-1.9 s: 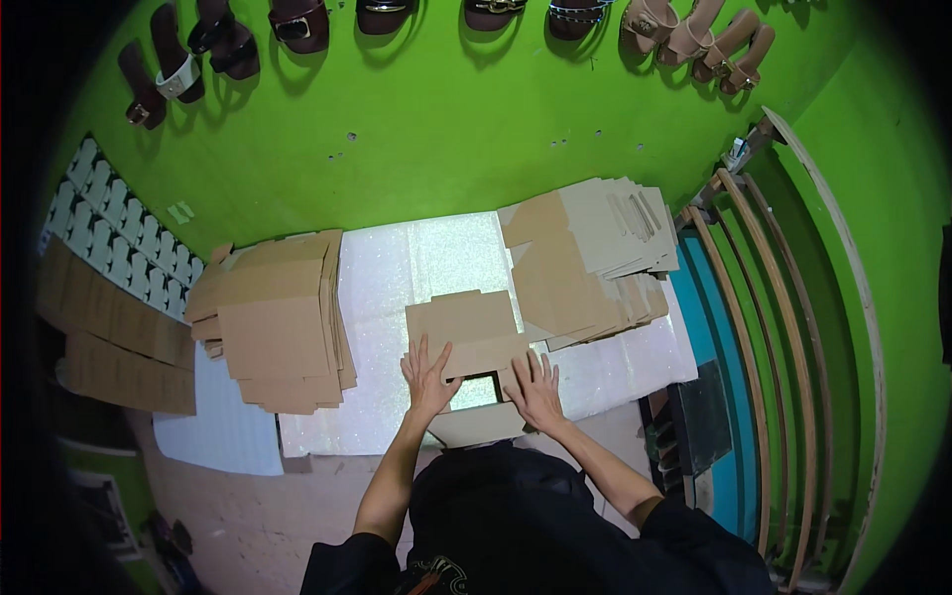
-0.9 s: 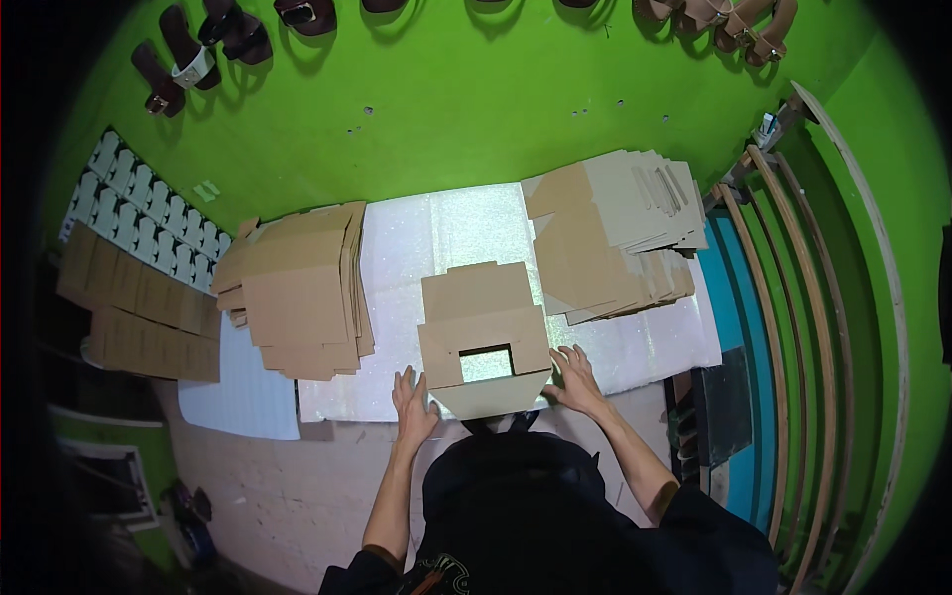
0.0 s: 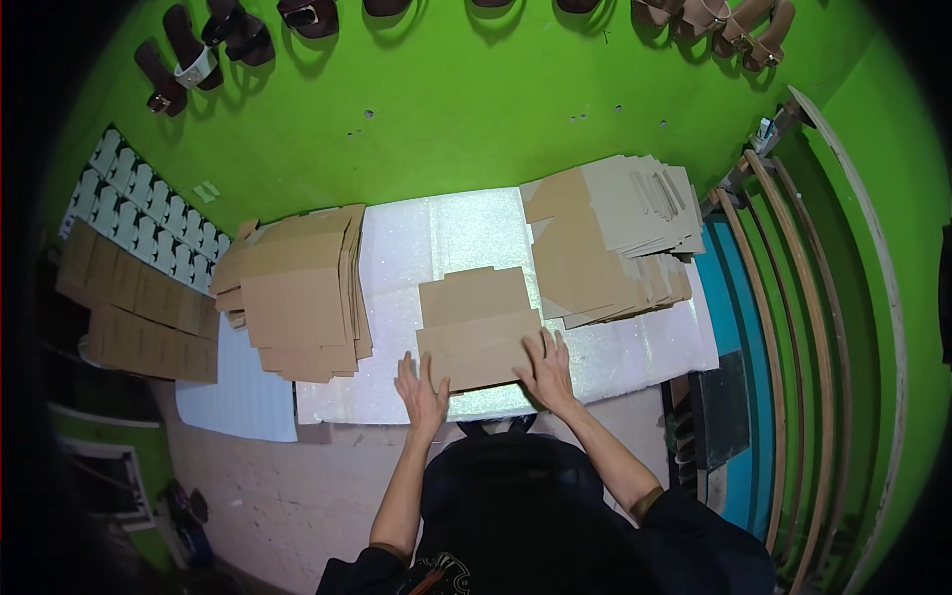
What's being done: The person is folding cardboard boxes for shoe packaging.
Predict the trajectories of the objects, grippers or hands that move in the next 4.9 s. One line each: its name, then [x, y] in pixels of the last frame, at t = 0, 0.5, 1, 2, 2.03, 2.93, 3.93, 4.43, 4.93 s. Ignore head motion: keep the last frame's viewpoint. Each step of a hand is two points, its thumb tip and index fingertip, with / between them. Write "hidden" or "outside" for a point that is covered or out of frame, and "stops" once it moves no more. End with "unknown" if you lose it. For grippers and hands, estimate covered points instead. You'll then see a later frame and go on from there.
brown cardboard shoe box: [479, 333] [476, 334] [477, 334] [476, 328] [476, 327] [466, 291] [476, 336] [482, 366] [479, 354]
left hand: [446, 380]/[429, 363] [467, 393]/[458, 362] [472, 400]/[455, 358] [457, 393]/[461, 320] [457, 394]/[461, 321] [421, 333]/[437, 301] [453, 378]/[440, 358] [459, 408]/[455, 365] [464, 399]/[459, 357]
right hand: [514, 371]/[535, 340] [503, 387]/[504, 354] [501, 392]/[506, 349] [512, 383]/[493, 314] [512, 383]/[494, 313] [519, 316]/[502, 284] [500, 367]/[507, 335] [508, 402]/[505, 362] [495, 388]/[493, 348]

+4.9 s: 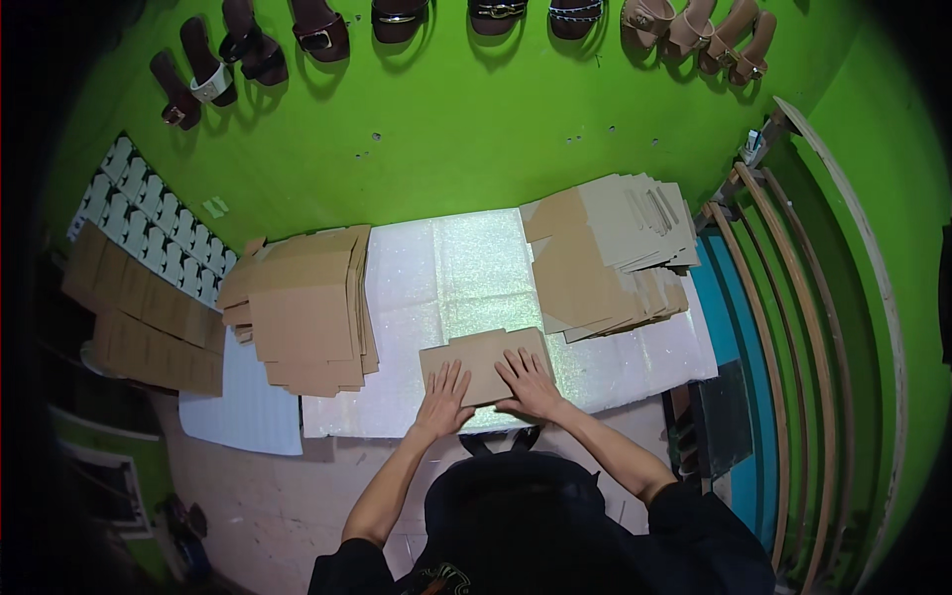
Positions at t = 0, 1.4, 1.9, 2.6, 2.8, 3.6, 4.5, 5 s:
left hand: [470, 412]/[465, 370] [454, 367]/[448, 368] [458, 445]/[450, 440] [467, 442]/[466, 434] [474, 408]/[473, 392] [452, 360]/[443, 328] [459, 370]/[437, 326] [452, 351]/[438, 317]
right hand: [500, 400]/[499, 361] [498, 366]/[507, 361] [506, 445]/[505, 432] [485, 409]/[483, 375] [486, 409]/[484, 378] [485, 402]/[486, 375] [507, 344]/[515, 315] [507, 336]/[511, 307]

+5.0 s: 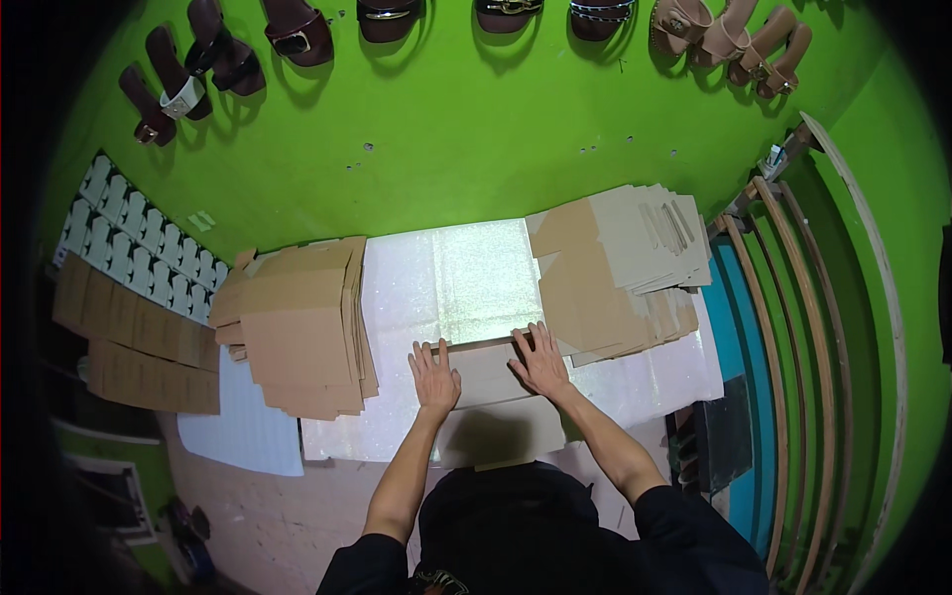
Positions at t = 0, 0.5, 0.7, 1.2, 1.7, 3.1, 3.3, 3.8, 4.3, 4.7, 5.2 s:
brown cardboard shoe box: [492, 394] [493, 394] [494, 394] [494, 399] [493, 398] [477, 399] [481, 398] [480, 400] stops
left hand: [455, 374]/[439, 340] [458, 378]/[450, 344] [455, 374]/[449, 346] [458, 374]/[451, 345] [446, 373]/[432, 338] [444, 378]/[419, 345] [448, 380]/[423, 346] [449, 383]/[432, 350] [451, 385]/[436, 350] [448, 383]/[432, 347] [469, 481]/[475, 452]
right hand: [512, 360]/[517, 329] [512, 364]/[514, 334] [513, 367]/[514, 335] [513, 367]/[516, 334] [519, 363]/[526, 327] [498, 376]/[518, 336] [497, 377]/[518, 336] [490, 365]/[505, 324] [495, 372]/[502, 340] [496, 372]/[502, 339] [515, 425]/[512, 399]

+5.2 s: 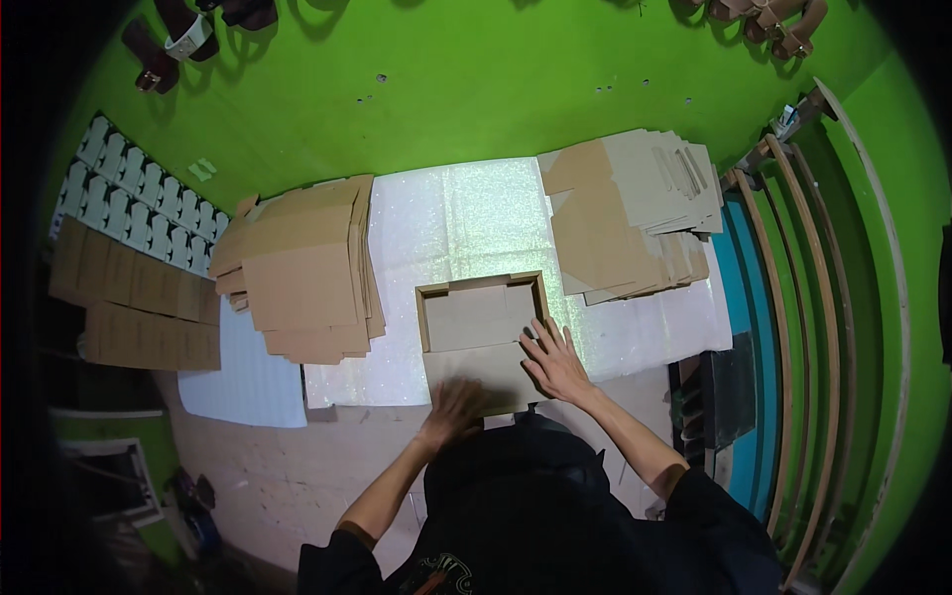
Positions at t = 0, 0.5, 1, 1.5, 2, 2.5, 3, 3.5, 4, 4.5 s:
brown cardboard shoe box: [485, 342] [488, 337] [487, 321] [485, 305] [485, 311] stops
left hand: [478, 426]/[485, 394] [483, 415]/[482, 406] [478, 375]/[475, 372] [465, 317]/[461, 300] [461, 292]/[455, 285] [462, 294]/[453, 284] [460, 294]/[456, 291] [504, 355]/[492, 310] [482, 358]/[465, 308] [503, 354]/[472, 314]
right hand: [528, 363]/[525, 337] [513, 381]/[511, 360] [518, 368]/[511, 351] [501, 307]/[501, 286] [494, 285]/[501, 274] [496, 287]/[500, 268] [501, 286]/[505, 280] [500, 285]/[503, 276] [514, 311]/[529, 292] [502, 314]/[503, 290]

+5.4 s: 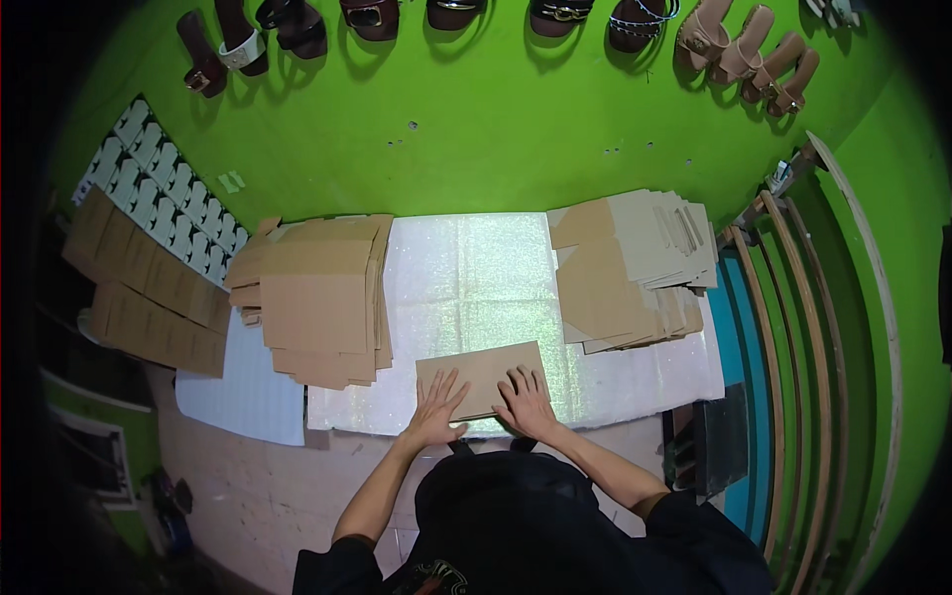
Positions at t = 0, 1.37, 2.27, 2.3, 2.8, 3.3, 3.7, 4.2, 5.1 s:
brown cardboard shoe box: [480, 382] [480, 406] [316, 511] [302, 507] [146, 466] [87, 378] [83, 318] [91, 304] [88, 294]
left hand: [464, 426]/[467, 383] [453, 440]/[457, 411] [315, 543]/[302, 521] [304, 542]/[289, 519] [161, 507]/[141, 486] [93, 421]/[75, 397] [80, 359]/[66, 327] [85, 338]/[78, 321] [86, 336]/[76, 317]
right hand: [496, 406]/[500, 381] [489, 450]/[497, 417] [343, 547]/[331, 527] [331, 544]/[318, 523] [169, 499]/[152, 481] [99, 417]/[83, 395] [85, 353]/[73, 328] [89, 339]/[80, 315] [86, 336]/[79, 310]

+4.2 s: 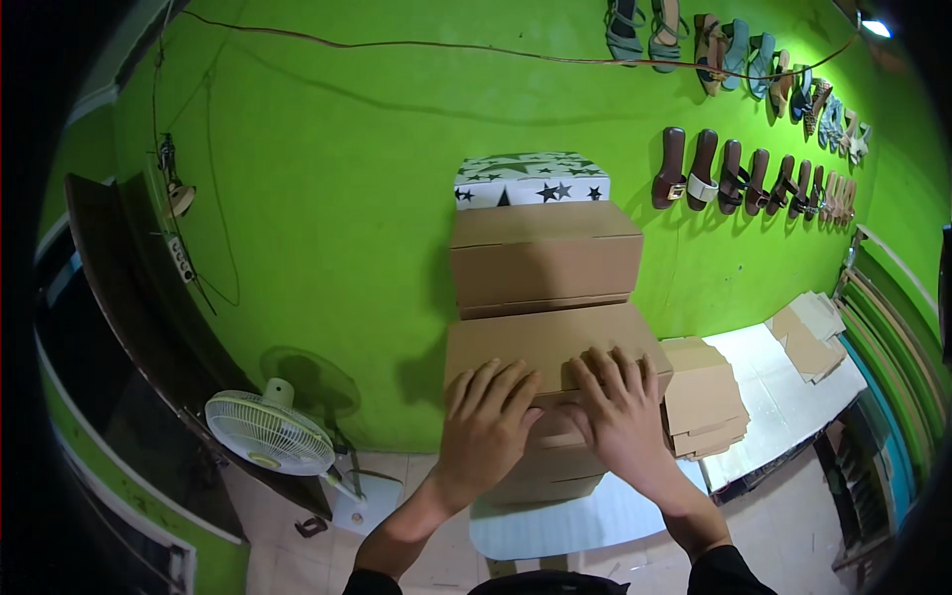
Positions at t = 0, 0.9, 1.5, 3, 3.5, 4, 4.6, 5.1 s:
brown cardboard shoe box: [553, 360] [551, 344] [529, 332] stops
left hand: [535, 414]/[534, 377] [543, 410]/[544, 367] [519, 321]/[510, 258] [592, 476]/[600, 427] outside/[618, 577] outside/[703, 576] [830, 493]/[828, 466] [842, 437]/[838, 416]
right hand: [565, 411]/[580, 361] [566, 403]/[585, 350] [603, 300]/[612, 242] [628, 467]/[638, 418] [663, 574]/[667, 539] [752, 567]/[759, 535] [844, 491]/[852, 464] [857, 434]/[862, 414]

